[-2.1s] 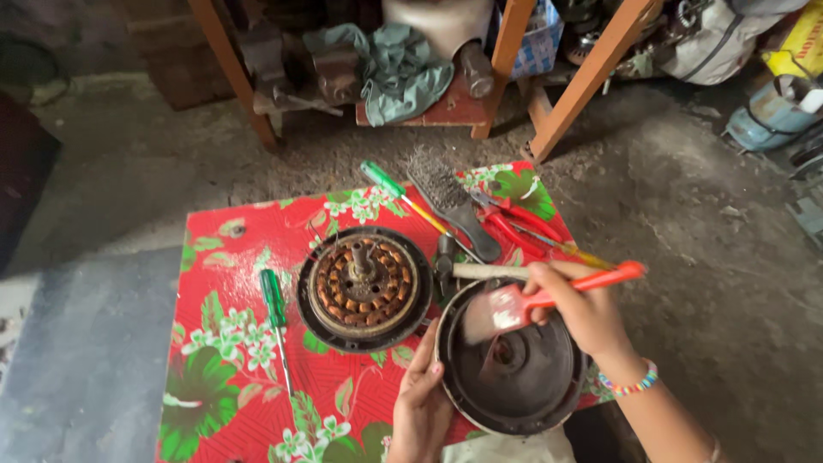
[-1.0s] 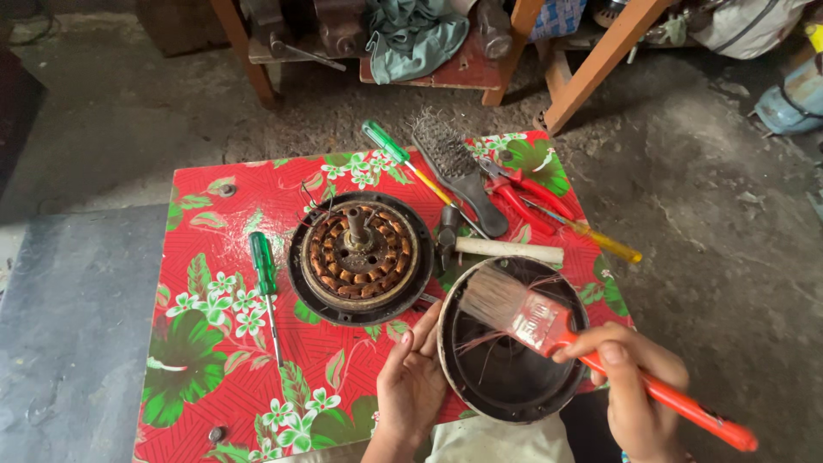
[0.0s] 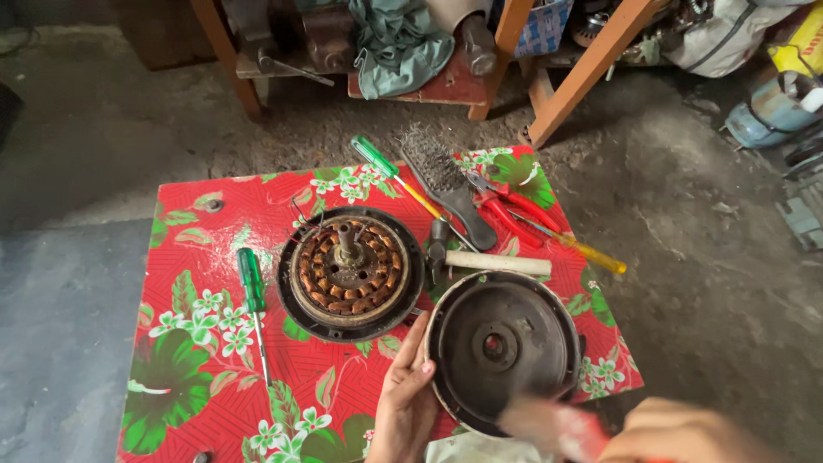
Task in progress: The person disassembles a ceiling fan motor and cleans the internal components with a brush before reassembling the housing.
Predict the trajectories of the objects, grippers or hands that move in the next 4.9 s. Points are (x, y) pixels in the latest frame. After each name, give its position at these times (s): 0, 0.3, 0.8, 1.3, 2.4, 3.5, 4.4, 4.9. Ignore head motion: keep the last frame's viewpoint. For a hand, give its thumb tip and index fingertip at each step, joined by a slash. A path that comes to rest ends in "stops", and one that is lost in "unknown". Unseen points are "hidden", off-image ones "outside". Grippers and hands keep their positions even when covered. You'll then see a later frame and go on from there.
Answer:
red-handled paintbrush: (579, 435) (641, 362) (591, 331) (622, 327) (553, 384) (556, 301) (573, 327) (495, 433)
left hand: (431, 365)/(429, 315) (438, 367)/(433, 316) (440, 372)/(431, 320) (443, 378)/(431, 318) (439, 373)/(428, 314) (409, 349)/(424, 314) (441, 370)/(428, 321) (401, 349)/(411, 316)
right hand: outside/(620, 459) (634, 380)/(624, 359) (577, 352)/(576, 326) (621, 346)/(620, 317) (554, 395)/(527, 392) (550, 305)/(554, 295) (535, 315)/(554, 319) outside

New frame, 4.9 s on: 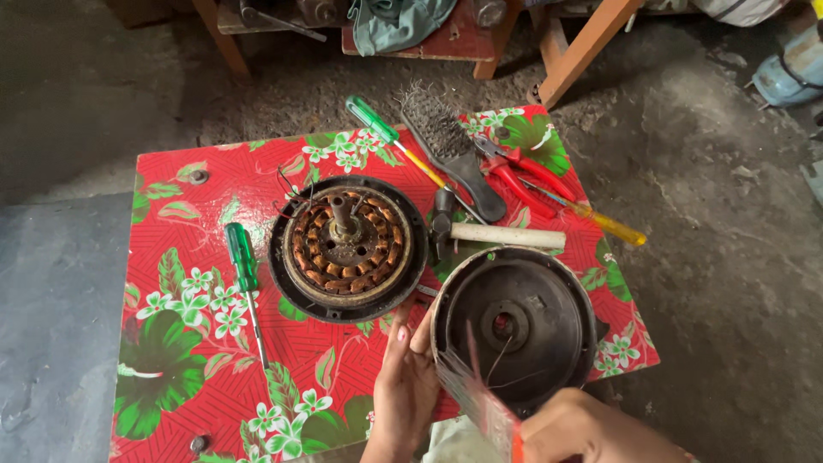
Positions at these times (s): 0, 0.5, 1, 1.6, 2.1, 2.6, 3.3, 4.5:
red-handled paintbrush: (502, 422) (664, 389) (610, 303) (600, 282) (633, 331) (506, 378) (645, 350) (667, 365)
left hand: (401, 329)/(412, 292) (436, 343)/(424, 296) (440, 356)/(429, 361) (420, 365)/(409, 364) (396, 352)/(410, 327) (402, 345)/(414, 335) (410, 344)/(419, 338) (431, 339)/(435, 299)
right hand: outside (662, 396)/(677, 389) (632, 297)/(595, 308) (618, 274)/(589, 282) (627, 361)/(613, 333) (537, 433)/(519, 430) (681, 361)/(655, 354) (689, 370)/(698, 371)

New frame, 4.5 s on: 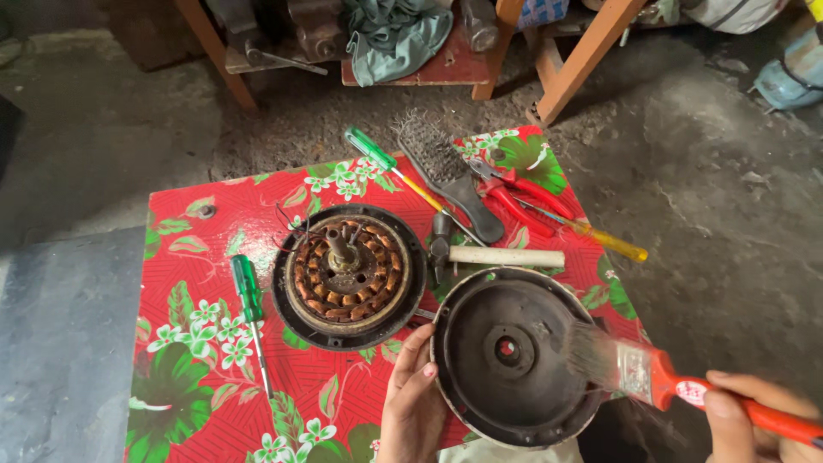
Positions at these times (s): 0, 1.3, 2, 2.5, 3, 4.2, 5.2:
red-handled paintbrush: (675, 386) (564, 379) (624, 330) (596, 403) (613, 407) (636, 333) (592, 409)
left hand: (431, 365)/(436, 324) (419, 360)/(436, 324) (418, 360)/(435, 323) (452, 398)/(435, 324) (451, 402)/(437, 327) (454, 410)/(445, 326) (455, 408)/(450, 340)
right hand: (698, 390)/(708, 392) (568, 368)/(564, 361) (610, 323)/(611, 312) (593, 400)/(576, 387) (605, 419)/(587, 392) (646, 371)/(633, 360) (642, 424)/(631, 423)

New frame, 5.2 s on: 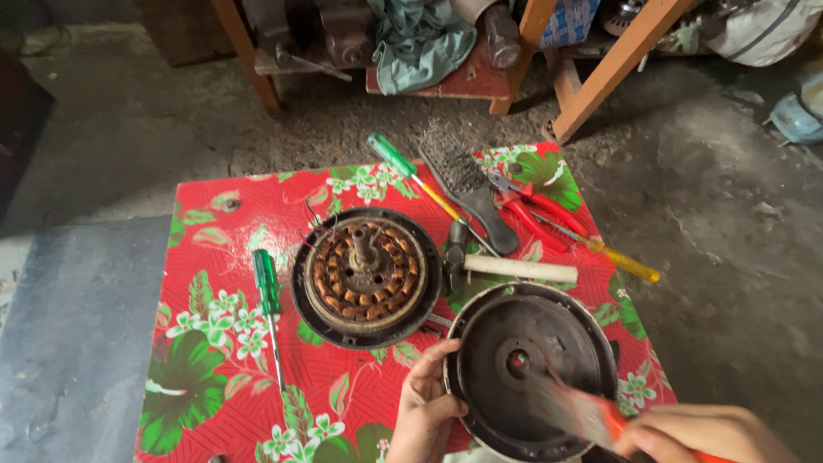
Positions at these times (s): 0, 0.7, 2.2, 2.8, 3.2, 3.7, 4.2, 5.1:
red-handled paintbrush: (595, 418) (594, 383) (607, 409) (678, 360) (640, 328) (687, 379) (746, 358) (709, 411)
left hand: (461, 408)/(459, 341) (458, 407)/(457, 340) (477, 405)/(478, 357) (528, 425)/(531, 416) (519, 440)/(524, 417) (532, 446)/(522, 415) stops
right hand: (645, 435)/(634, 434) (592, 397)/(594, 367) (617, 423)/(617, 398) (694, 374)/(697, 360) (633, 346)/(630, 323) (687, 397)/(676, 374) (804, 387)/(782, 372) (698, 405)/(710, 431)

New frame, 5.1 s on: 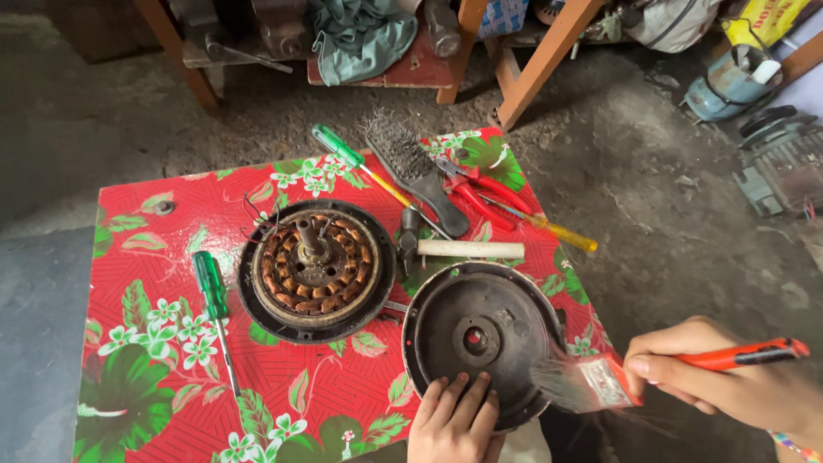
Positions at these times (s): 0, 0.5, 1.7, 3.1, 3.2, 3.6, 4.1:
red-handled paintbrush: (649, 370) (650, 382) (616, 329) (615, 337) (611, 326) (332, 423) (384, 343)
round metal motor housing cover: (482, 347) (479, 346) (453, 336) (454, 346) stops
left hand: (495, 426)/(488, 394) (498, 429)/(488, 392) (382, 347)/(415, 322) (299, 308)/(194, 294) (295, 318)/(222, 301) (268, 363)/(225, 342) (267, 364)/(236, 336)
right hand: (640, 366)/(651, 389) (665, 359)/(649, 376) (591, 358)/(590, 345) (636, 346)/(614, 327) (620, 329)/(607, 297) (350, 436)/(320, 389) (380, 371)/(365, 346)

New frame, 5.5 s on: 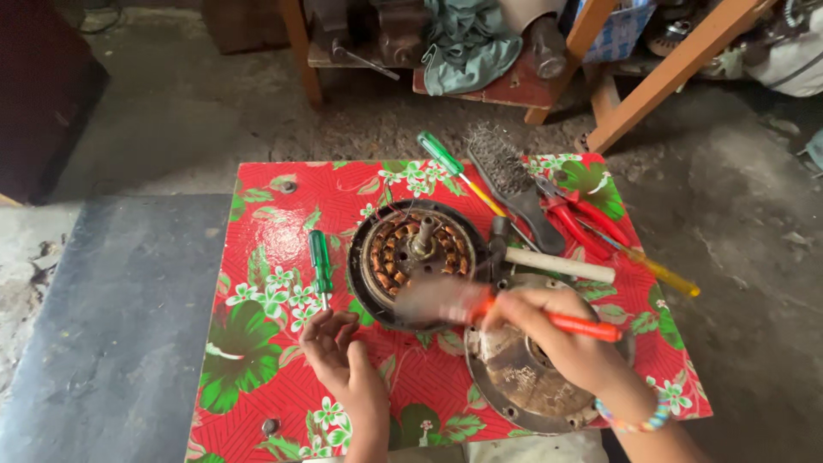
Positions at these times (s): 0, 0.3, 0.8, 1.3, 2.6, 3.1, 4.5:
red-handled paintbrush: (502, 310) (527, 281) (660, 296) (667, 334) (558, 225) (527, 233) (568, 202)
left hand: (356, 343)/(326, 314) (358, 344)/(326, 312) (397, 296)/(339, 269) (444, 190)/(435, 187) (434, 168)/(431, 211) (434, 166)/(430, 207) (447, 175)/(420, 208)
right hand: (512, 299)/(501, 321) (539, 272)/(521, 288) (669, 299)/(640, 294) (682, 344)/(649, 339) (539, 244)/(522, 240) (506, 252)/(495, 258) (547, 236)/(539, 235)

